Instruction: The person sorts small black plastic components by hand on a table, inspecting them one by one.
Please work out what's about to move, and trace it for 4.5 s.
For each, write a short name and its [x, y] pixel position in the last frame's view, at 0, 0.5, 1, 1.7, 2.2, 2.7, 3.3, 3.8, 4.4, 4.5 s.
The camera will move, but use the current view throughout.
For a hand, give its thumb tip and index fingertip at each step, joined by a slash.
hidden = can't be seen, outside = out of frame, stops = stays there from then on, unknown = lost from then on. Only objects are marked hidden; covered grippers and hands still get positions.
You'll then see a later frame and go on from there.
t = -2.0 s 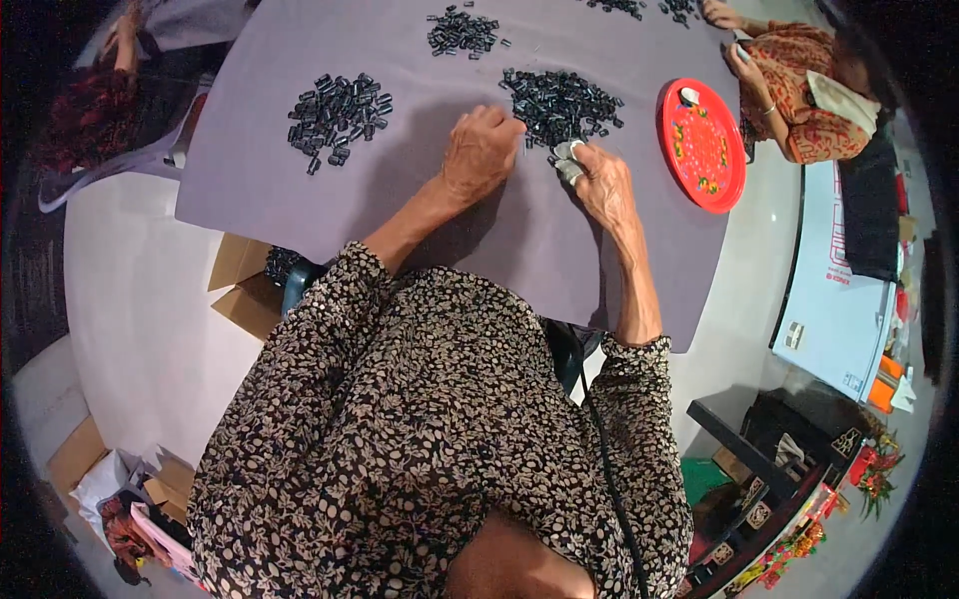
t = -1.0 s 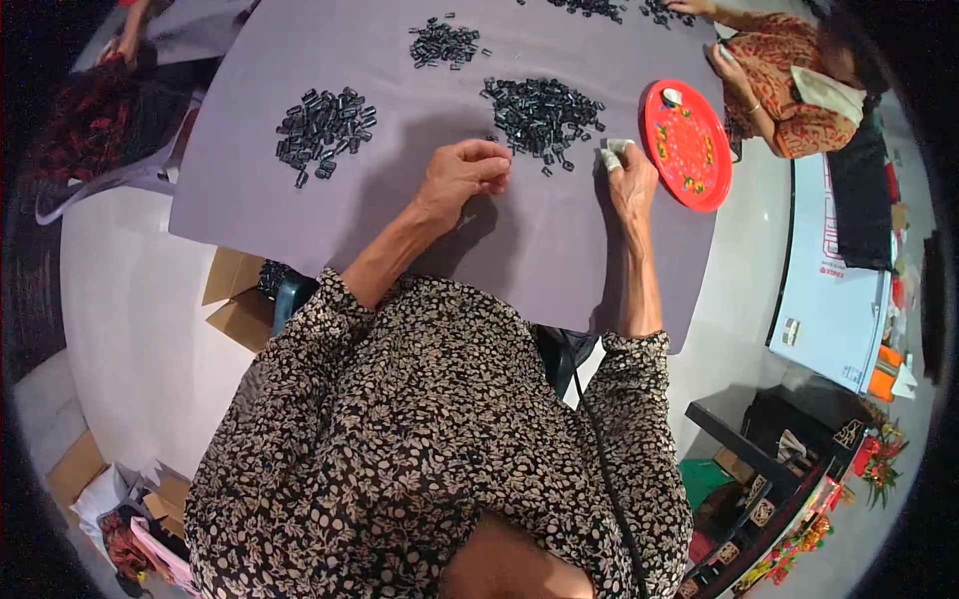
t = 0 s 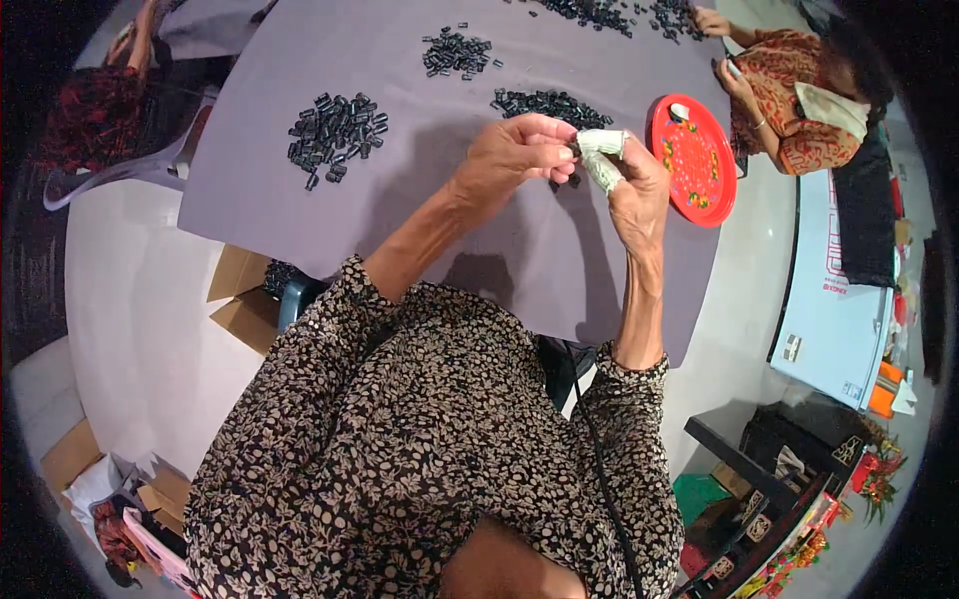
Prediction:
small black plastic component: [575, 150] [587, 138] [595, 145] [595, 143] [569, 108] [575, 118] [605, 141] [607, 135] [605, 127] [605, 127]
small black plastic component: hidden hidden hidden hidden hidden [583, 167] [609, 149] [613, 142] [612, 125] [612, 125]
left hand: [563, 149]/[573, 139] [579, 133]/[581, 123] [581, 151]/[589, 137] [578, 147]/[592, 137] [562, 117]/[567, 107] [567, 128]/[570, 116] [600, 144]/[606, 132] [601, 140]/[608, 125] stops
right hand: [594, 161]/[587, 140] [611, 155]/[606, 133] [612, 149]/[616, 124] [611, 152]/[606, 122] [595, 181]/[597, 173] [587, 181]/[589, 170] [615, 168]/[622, 143] stops

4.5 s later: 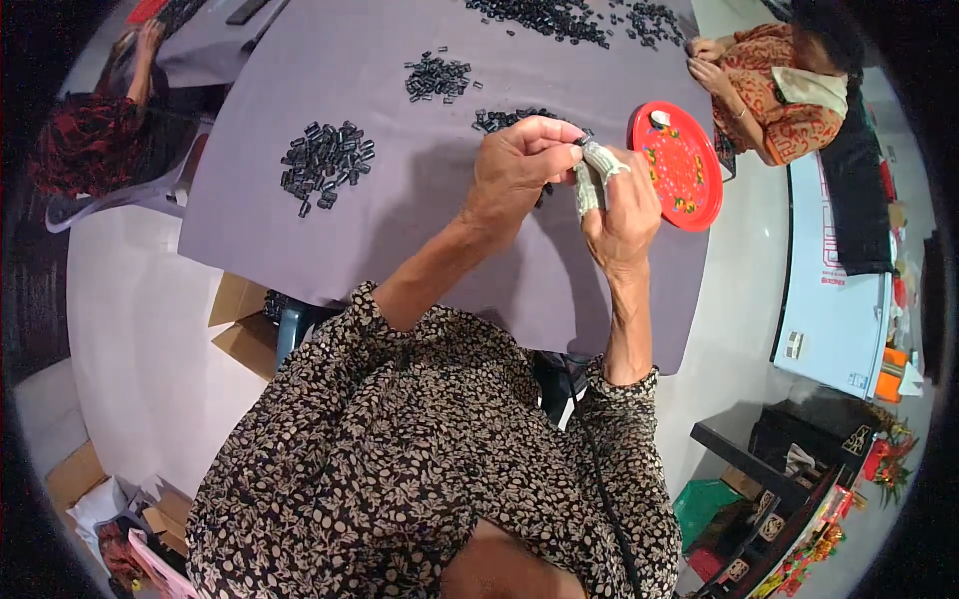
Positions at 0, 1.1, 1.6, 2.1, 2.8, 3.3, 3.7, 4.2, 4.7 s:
small black plastic component: [580, 142] [589, 149] [577, 149] [576, 149] [577, 155] hidden hidden hidden [404, 150]
left hand: [577, 153]/[580, 137] [578, 158]/[583, 146] [575, 159]/[577, 150] [565, 145]/[568, 145] [570, 163]/[573, 167] [587, 183]/[581, 186] [585, 190]/[579, 189] [580, 201]/[577, 204] [410, 156]/[402, 153]
right hand: [595, 183]/[597, 155] [611, 160]/[605, 135] [601, 162]/[592, 140] [576, 168]/[585, 135] [567, 177]/[583, 163] [586, 197]/[594, 178] [579, 197]/[593, 188] [557, 209]/[589, 203] [579, 203]/[585, 197]

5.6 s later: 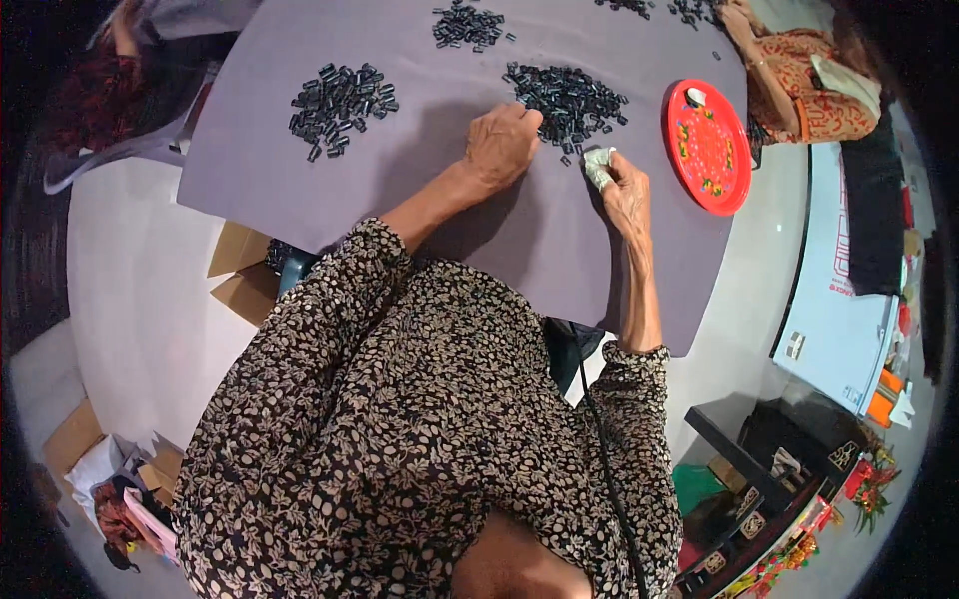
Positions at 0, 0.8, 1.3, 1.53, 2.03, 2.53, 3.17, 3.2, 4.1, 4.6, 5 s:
left hand: [537, 141]/[534, 129] [530, 145]/[530, 132] [531, 145]/[526, 136] [527, 147]/[523, 139] [518, 147]/[518, 142] stops
right hand: [598, 171]/[600, 170] [623, 183]/[626, 172] [660, 230]/[675, 214] [628, 219]/[657, 198] [653, 231]/[680, 214] [696, 230]/[713, 218] [658, 217]/[681, 194] [672, 218]/[695, 197] [668, 238]/[676, 220] [691, 222]/[689, 198] [693, 222]/[688, 199]

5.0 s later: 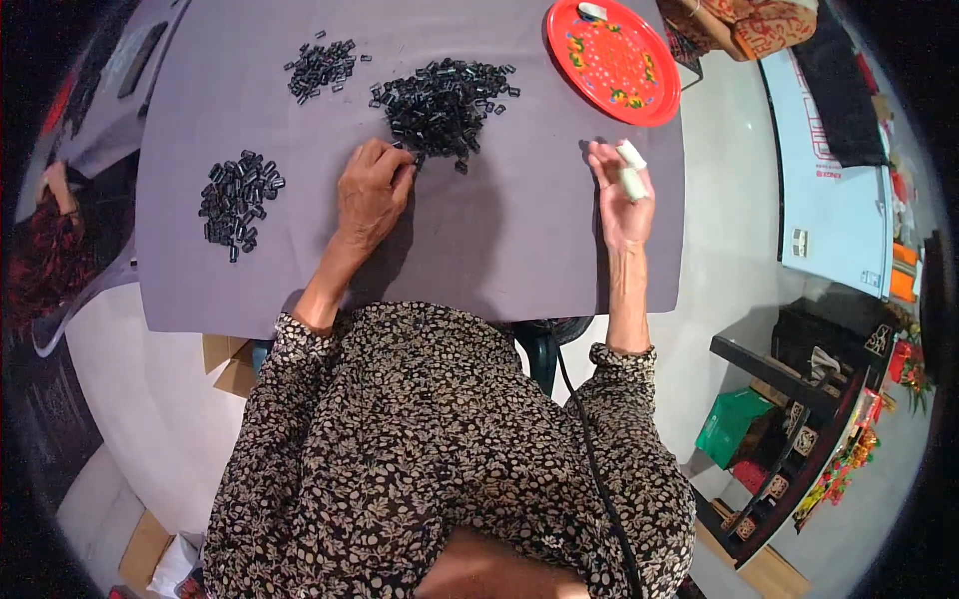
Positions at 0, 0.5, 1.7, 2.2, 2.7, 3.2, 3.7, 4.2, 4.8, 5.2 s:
small black plastic component: [462, 166] [462, 166] [462, 166] [462, 166] [462, 166] [462, 166] [462, 166] [458, 160] [455, 159] [445, 156]
right hand: [627, 165]/[614, 141] [530, 167]/[551, 136] [533, 157]/[552, 131] [534, 156]/[552, 130] [537, 156]/[559, 129] [584, 164]/[602, 149] [492, 166]/[486, 151] [490, 166]/[488, 156] [483, 164]/[487, 156] [483, 162]/[478, 154]

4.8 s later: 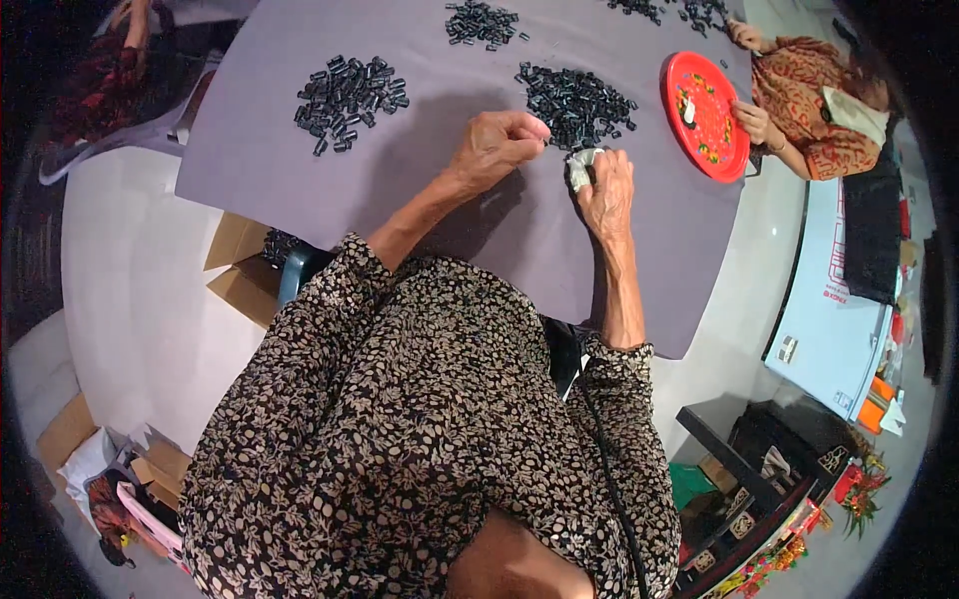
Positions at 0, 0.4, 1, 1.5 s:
small black plastic component: [547, 142] [552, 143] [585, 148] [605, 122]
small black plastic component: [569, 159] [564, 152] [588, 151] [612, 125]
left hand: [540, 148]/[540, 139] [542, 148]/[544, 141] [580, 153]/[588, 140] [591, 111]/[594, 108]
right hand: [582, 174]/[589, 168] [584, 172]/[584, 164] [593, 163]/[590, 150] [610, 141]/[619, 128]

